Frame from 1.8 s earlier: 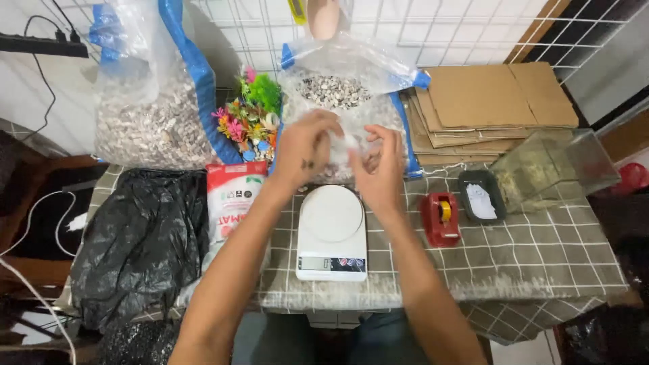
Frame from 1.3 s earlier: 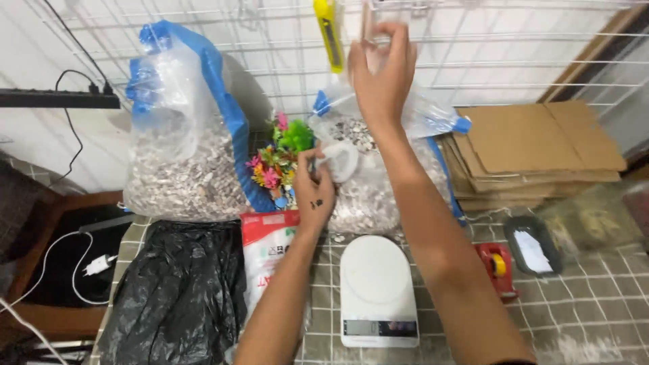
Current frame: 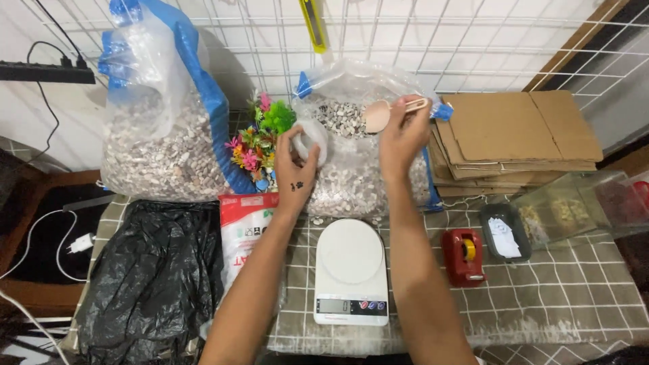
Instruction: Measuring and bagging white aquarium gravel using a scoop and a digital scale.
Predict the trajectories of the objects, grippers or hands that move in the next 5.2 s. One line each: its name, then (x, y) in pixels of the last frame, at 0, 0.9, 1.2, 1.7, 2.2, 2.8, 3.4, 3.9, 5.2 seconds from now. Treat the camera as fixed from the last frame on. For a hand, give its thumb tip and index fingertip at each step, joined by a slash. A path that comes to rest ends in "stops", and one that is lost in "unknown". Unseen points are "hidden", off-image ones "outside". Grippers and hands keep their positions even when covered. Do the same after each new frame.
small clear plastic bag: (310, 142) (317, 126) (322, 134) (323, 134) (321, 125) (325, 128) stops
pale pink plastic scoop: (385, 114) (362, 122) (370, 122) (369, 112) (332, 109) (367, 114) (363, 123) (373, 106) (389, 110)
left hand: (313, 145)/(303, 128) (316, 136)/(321, 123) (322, 135)/(325, 131) (327, 135)/(327, 123) (320, 132)/(313, 108) (315, 137)/(318, 113) (316, 136)/(327, 120) (313, 131)/(322, 121) (315, 135)/(324, 113)
right hand: (398, 100)/(401, 101) (379, 111)/(378, 112) (392, 116)/(395, 112) (395, 99)/(399, 94) (335, 117)/(332, 114) (373, 106)/(373, 108) (382, 115)/(382, 115) (402, 100)/(404, 98) (402, 100)/(401, 105)

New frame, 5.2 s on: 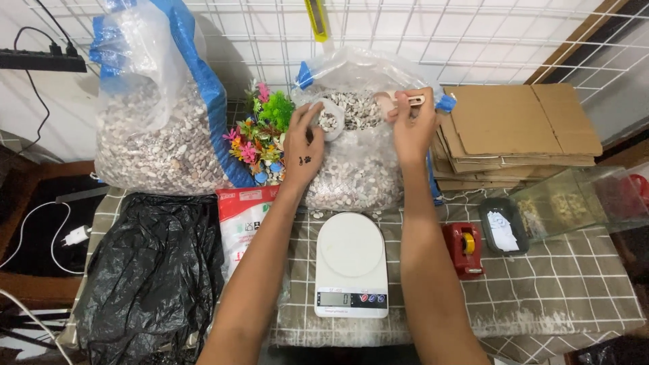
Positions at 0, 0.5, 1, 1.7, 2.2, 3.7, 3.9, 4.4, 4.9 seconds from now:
small clear plastic bag: (329, 120) (336, 123) (338, 122) (331, 117) (321, 132) stops
pale pink plastic scoop: (390, 101) (377, 112) (388, 103) (358, 95) (385, 102) (366, 119) (370, 121) (365, 115) (360, 112)
left hand: (314, 127)/(323, 103) (323, 128)/(329, 101) (324, 125)/(329, 102) (320, 129)/(322, 99) (306, 127)/(317, 116) (307, 122)/(321, 115) (306, 125)/(320, 107) stops
right hand: (404, 92)/(403, 97) (398, 106)/(403, 101) (425, 91)/(432, 87) (364, 87)/(360, 87) (404, 92)/(403, 93) (375, 86)/(380, 88) (395, 89)/(396, 91) (387, 101)/(386, 102) (387, 104)/(386, 104)

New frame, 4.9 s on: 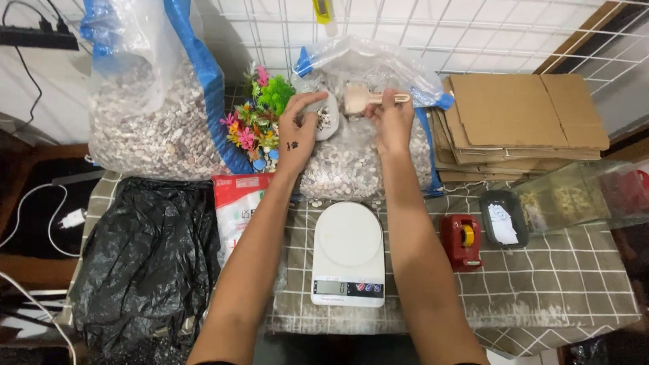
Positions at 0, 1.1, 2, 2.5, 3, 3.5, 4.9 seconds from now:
pale pink plastic scoop: (363, 99) (354, 94) (394, 89) (380, 111) (385, 81) (356, 93) (368, 88)
left hand: (310, 116)/(326, 93) (317, 109)/(329, 87) (315, 107)/(326, 87) (319, 110)/(328, 87) (322, 105)/(318, 88) (303, 102)/(296, 78) (318, 99)/(323, 91)
right hand: (391, 92)/(391, 91) (388, 63)/(384, 66) (426, 62)/(426, 66) (408, 88)/(408, 89) (428, 60)/(422, 63) (378, 79)/(374, 79) (397, 87)/(399, 86)

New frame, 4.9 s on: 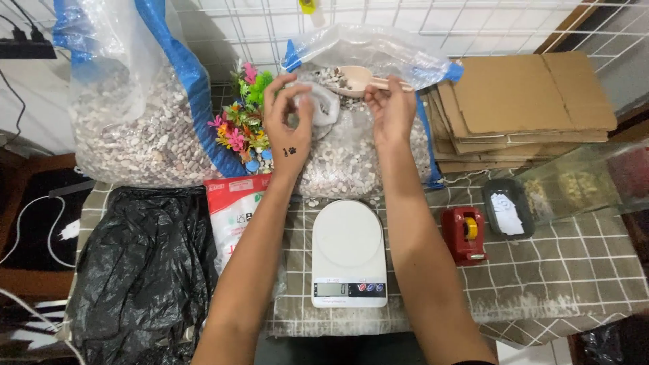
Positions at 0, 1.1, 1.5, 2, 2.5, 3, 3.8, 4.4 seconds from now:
pale pink plastic scoop: (359, 81) (323, 76) (348, 89) (365, 77) (356, 93) (351, 85) (347, 82) (357, 89)
left hand: (306, 97)/(310, 88) (316, 109)/(305, 71) (291, 110)/(302, 98) (304, 104)/(307, 84) (304, 96)/(306, 77) (300, 102)/(308, 77) (308, 108)/(311, 74) (304, 96)/(311, 81)
right hand: (390, 78)/(391, 77) (325, 78)/(321, 74) (367, 75)/(364, 73) (376, 68)/(374, 67) (371, 81)/(371, 82) (379, 84)/(373, 81) (381, 55)/(374, 58) (377, 68)/(372, 67)

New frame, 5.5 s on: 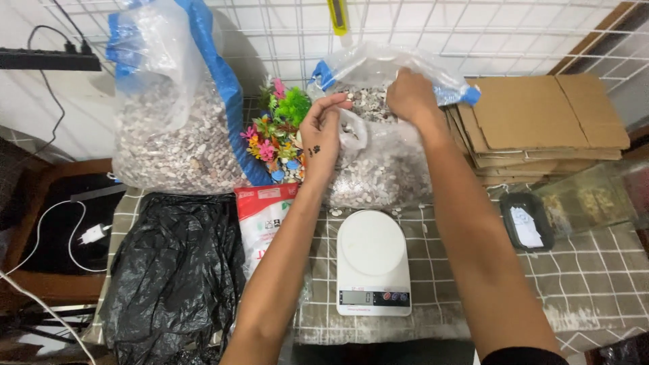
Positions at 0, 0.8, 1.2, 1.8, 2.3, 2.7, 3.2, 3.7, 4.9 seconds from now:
small clear plastic bag: (351, 133) (344, 134) (347, 135) (358, 141) (340, 130) (349, 122) (351, 129) (349, 118) (350, 131)
pale pink plastic scoop: (401, 74) (383, 114) (378, 117) (401, 106) (405, 104) (412, 102) (377, 102) (375, 100) (376, 96)
left hand: (335, 108)/(345, 98) (328, 110)/(337, 100) (336, 124)/(341, 109) (345, 133)/(349, 130) (329, 117)/(336, 109) (330, 113)/(322, 106) (334, 117)/(331, 84) (334, 111)/(336, 103) (333, 117)/(342, 121)
right hand: (397, 84)/(401, 81) (401, 76)/(395, 83) (390, 78)/(393, 78) (431, 93)/(432, 90) (444, 96)/(445, 94) (460, 96)/(459, 94) (420, 79)/(416, 73) (403, 79)/(405, 78) (397, 75)/(395, 72)

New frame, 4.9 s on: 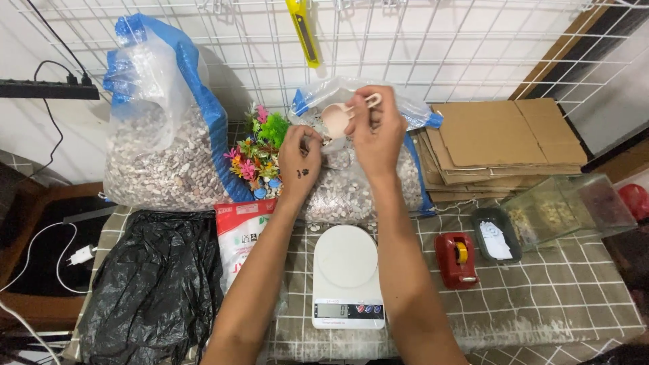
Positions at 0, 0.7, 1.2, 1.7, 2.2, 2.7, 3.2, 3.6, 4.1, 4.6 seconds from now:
small clear plastic bag: (327, 150) (329, 152) (321, 154) (315, 149) (322, 148) (313, 139) (326, 147) (321, 144) (317, 142) (307, 140)
pale pink plastic scoop: (342, 117) (360, 123) (382, 119) (367, 122) (360, 123) (377, 124) (359, 125) (339, 122) (337, 113) (351, 125)
left hand: (310, 137)/(318, 141) (319, 158)/(331, 140) (307, 145)/(310, 145) (303, 135)/(301, 129) (305, 135)/(315, 140) (297, 132)/(293, 121) (317, 133)/(316, 136) (309, 128)/(310, 131) (298, 127)/(302, 129) (284, 131)/(287, 127)
right hand: (359, 99)/(357, 96) (388, 106)/(387, 104) (401, 101)/(401, 107) (383, 104)/(385, 108) (388, 116)/(388, 113) (407, 117)/(412, 117) (392, 102)/(388, 98) (361, 98)/(359, 91) (358, 99)/(354, 93) (374, 111)/(372, 105)

